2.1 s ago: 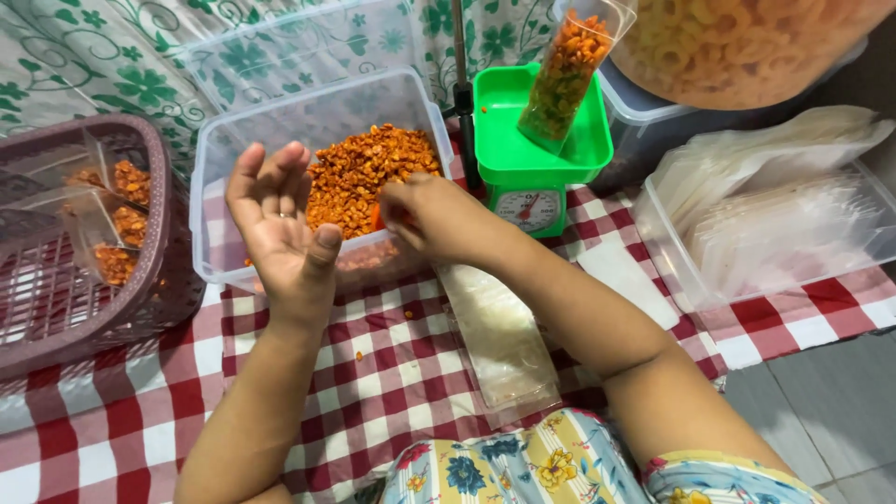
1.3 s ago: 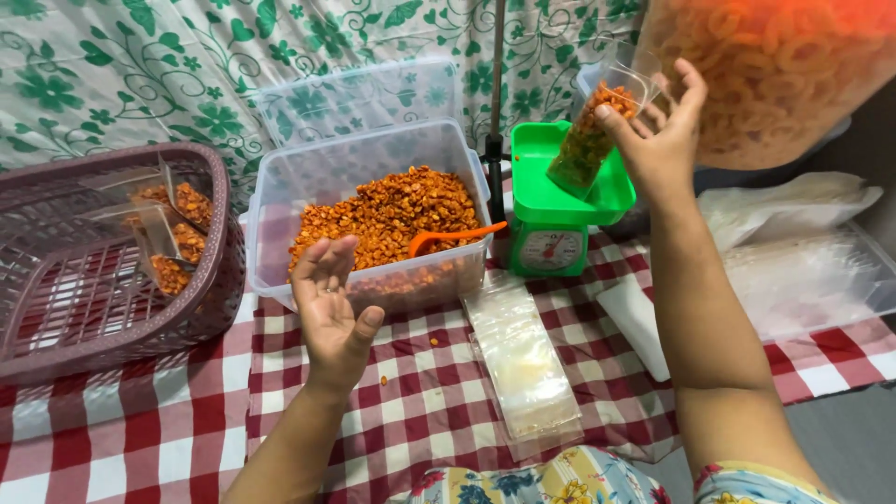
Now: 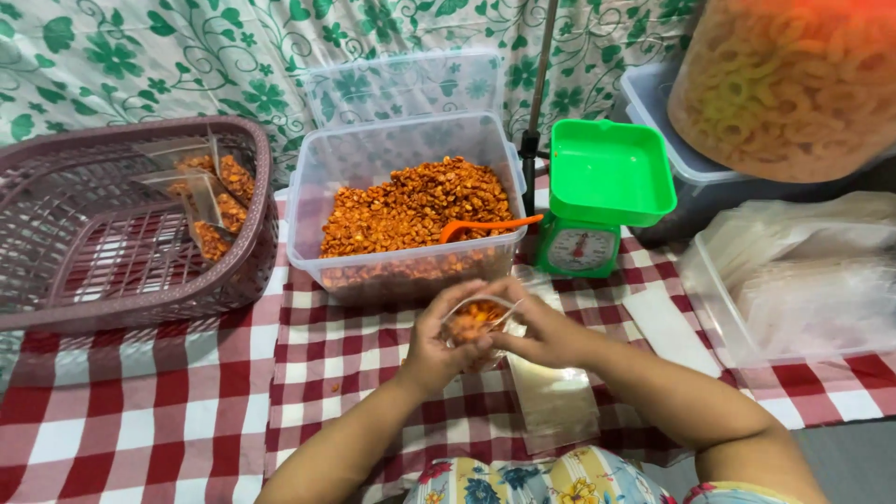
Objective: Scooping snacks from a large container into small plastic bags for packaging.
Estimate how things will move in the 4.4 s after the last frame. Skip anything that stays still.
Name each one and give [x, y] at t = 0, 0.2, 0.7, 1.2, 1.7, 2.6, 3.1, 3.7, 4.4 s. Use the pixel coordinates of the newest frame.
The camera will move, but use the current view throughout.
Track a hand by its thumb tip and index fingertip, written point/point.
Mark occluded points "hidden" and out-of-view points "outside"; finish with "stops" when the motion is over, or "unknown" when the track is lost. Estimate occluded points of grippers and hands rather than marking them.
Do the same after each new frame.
clear bag filled with orange snacks: [476, 321] [465, 333] [474, 342] [478, 350] stops
left hand: [491, 345]/[476, 283] [487, 357]/[473, 303] [478, 344]/[469, 310] [482, 338]/[476, 327] [481, 338]/[480, 335] [473, 344]/[474, 340] stops
right hand: [485, 338]/[477, 298] [478, 349]/[469, 315] [478, 341]/[474, 303] [487, 338]/[488, 331] [486, 339]/[487, 338] stops

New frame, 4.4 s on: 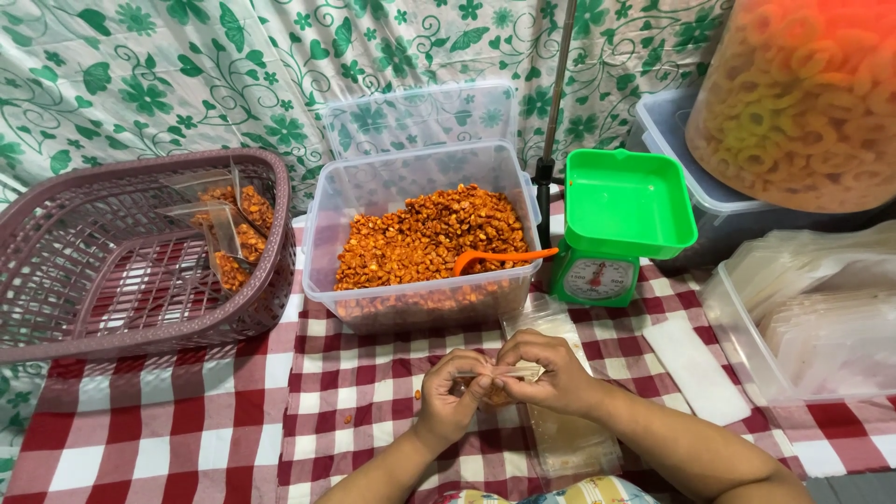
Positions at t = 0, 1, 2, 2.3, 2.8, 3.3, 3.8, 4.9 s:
left hand: [488, 377]/[489, 374] [480, 376]/[485, 373] [480, 374]/[485, 375] [478, 374]/[485, 373] [477, 374]/[480, 372] [472, 374]/[478, 372] [505, 411]/[497, 360] [513, 433]/[496, 384]

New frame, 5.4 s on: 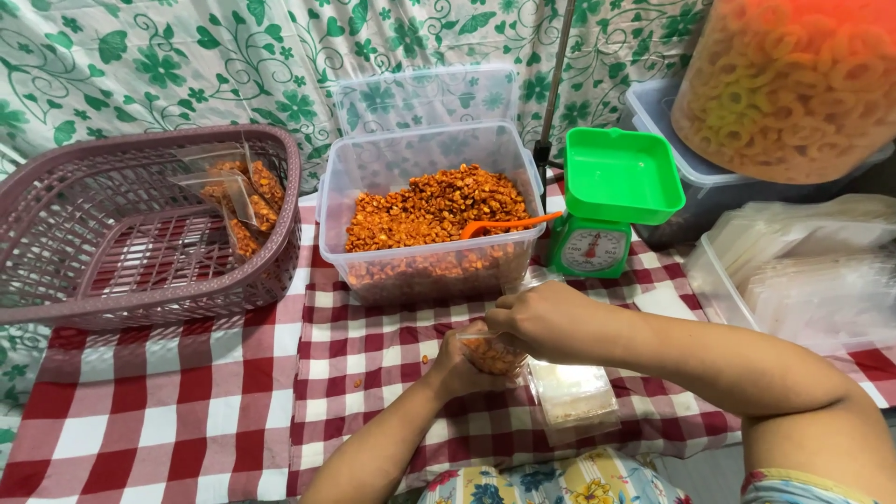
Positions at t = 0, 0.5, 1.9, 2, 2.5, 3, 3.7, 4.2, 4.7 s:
clear bag filled with orange snacks: [493, 353] [499, 347] [420, 275] [366, 263] [157, 193] [217, 218] [199, 203] [226, 207] [226, 207]
empty clear zip bag: [568, 378] [568, 378] [568, 378] [568, 378] [568, 378] [568, 378] [568, 378] [568, 378] [567, 357]
left hand: [520, 386]/[501, 344] [527, 388]/[514, 342] [422, 285]/[425, 261] [359, 300]/[380, 276] [322, 387]/[336, 380] [339, 391]/[348, 383] [337, 397]/[346, 390] [374, 405]/[377, 394] [539, 362]/[531, 355]
right hand: [505, 336]/[503, 332] [510, 324]/[511, 317] [447, 233]/[443, 241] [388, 228]/[391, 232] [153, 127]/[168, 138] [189, 190]/[204, 186] [218, 182]/[188, 168] [547, 293]/[534, 260] [567, 372]/[554, 318]

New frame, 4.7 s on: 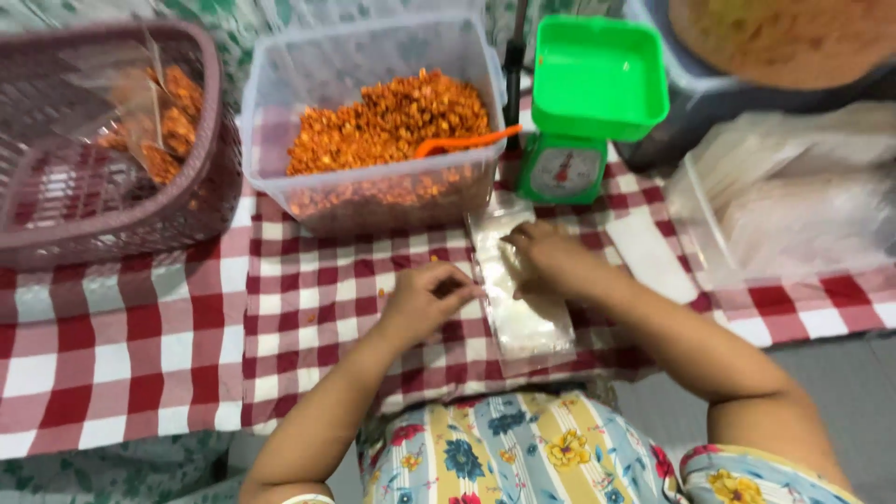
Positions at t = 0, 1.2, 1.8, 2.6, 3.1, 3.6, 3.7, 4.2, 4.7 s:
empty clear zip bag: [518, 284] [485, 210] [466, 211] [455, 192] [451, 193] [450, 193] [450, 192] [451, 189] [455, 198]
left hand: [481, 291]/[474, 284] [461, 313]/[362, 197] [516, 274]/[442, 151] [488, 228]/[436, 135] [481, 226]/[440, 136] [481, 231]/[436, 134] [481, 230]/[435, 133] [486, 227]/[435, 131] [494, 240]/[447, 149]
right hand: [518, 299]/[508, 245] [530, 232]/[534, 196] [487, 193]/[463, 165] [464, 192]/[446, 148] [465, 178]/[442, 151] [464, 176]/[441, 153] [463, 175]/[439, 153] [455, 180]/[432, 156] [470, 200]/[459, 156]

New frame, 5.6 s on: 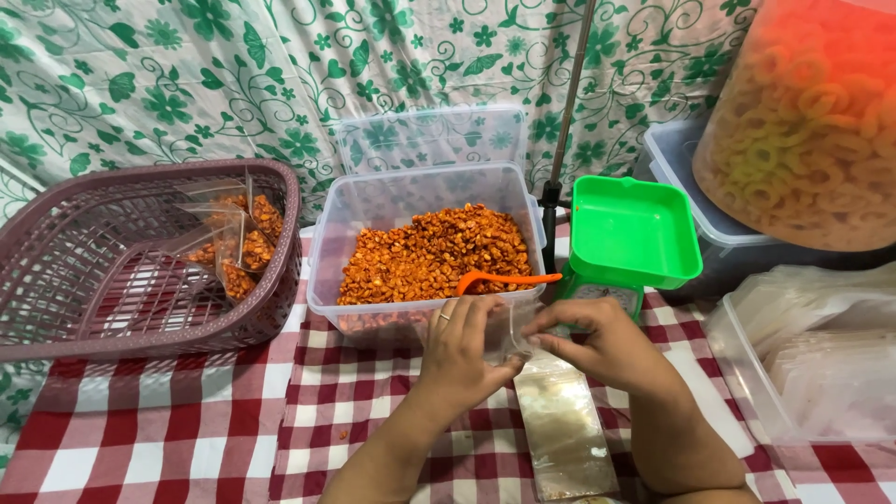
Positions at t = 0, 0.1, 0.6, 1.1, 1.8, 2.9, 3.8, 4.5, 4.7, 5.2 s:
empty clear zip bag: [497, 330] [494, 330] [514, 333] [527, 331] [543, 302] [537, 303] [547, 307] stops
left hand: [521, 359]/[502, 304] [535, 357]/[509, 307] [530, 381]/[509, 306] [518, 370]/[494, 315] [468, 343]/[451, 305] [449, 279]/[451, 279] [457, 319]/[462, 297] [462, 309]/[462, 280] [458, 309]/[458, 279] [460, 328]/[459, 299]
right hand: [532, 340]/[524, 334] [536, 344]/[522, 342] [550, 362]/[536, 325] [569, 360]/[556, 326] [591, 326]/[594, 296] [577, 337]/[575, 309] [598, 334]/[594, 300] [593, 329]/[588, 295] stops

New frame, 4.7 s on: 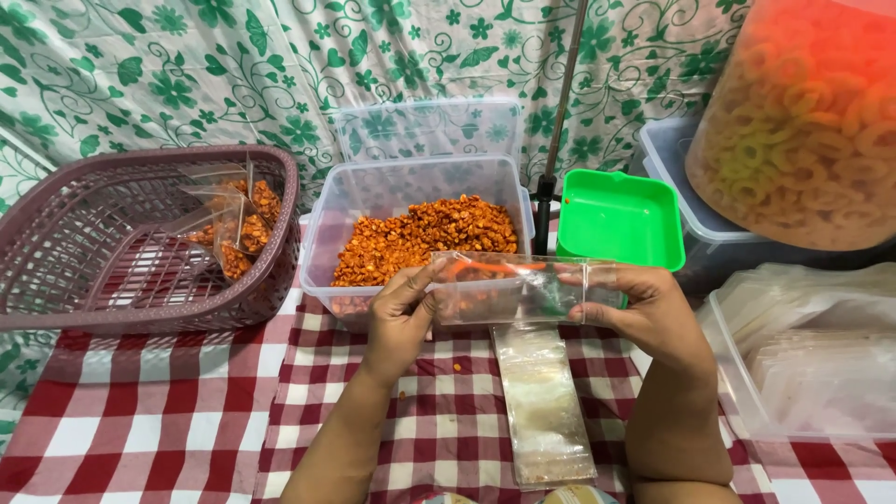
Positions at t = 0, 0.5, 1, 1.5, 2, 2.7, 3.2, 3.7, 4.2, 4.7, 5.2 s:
empty clear zip bag: [524, 288] [522, 295] [522, 288] [524, 288] [523, 287] [521, 286] [521, 289] [521, 286] [520, 281] [512, 278] [503, 287]
left hand: [439, 291]/[440, 262] [442, 310]/[443, 282] [440, 301]/[450, 296] [443, 305]/[447, 281] [443, 307]/[450, 275] [455, 300]/[451, 292] [448, 296]/[447, 276] [451, 289]/[453, 284] [426, 285]/[447, 276] [433, 273]/[437, 278] [425, 291]/[419, 302]
right hand: [567, 312]/[565, 281] [567, 314]/[565, 281] [563, 310]/[563, 276] [565, 309]/[564, 277] [567, 307]/[565, 276] [562, 307]/[561, 276] [564, 310]/[562, 277] [564, 307]/[564, 277] [566, 305]/[568, 275] [548, 305]/[551, 275] [542, 311]/[541, 281]

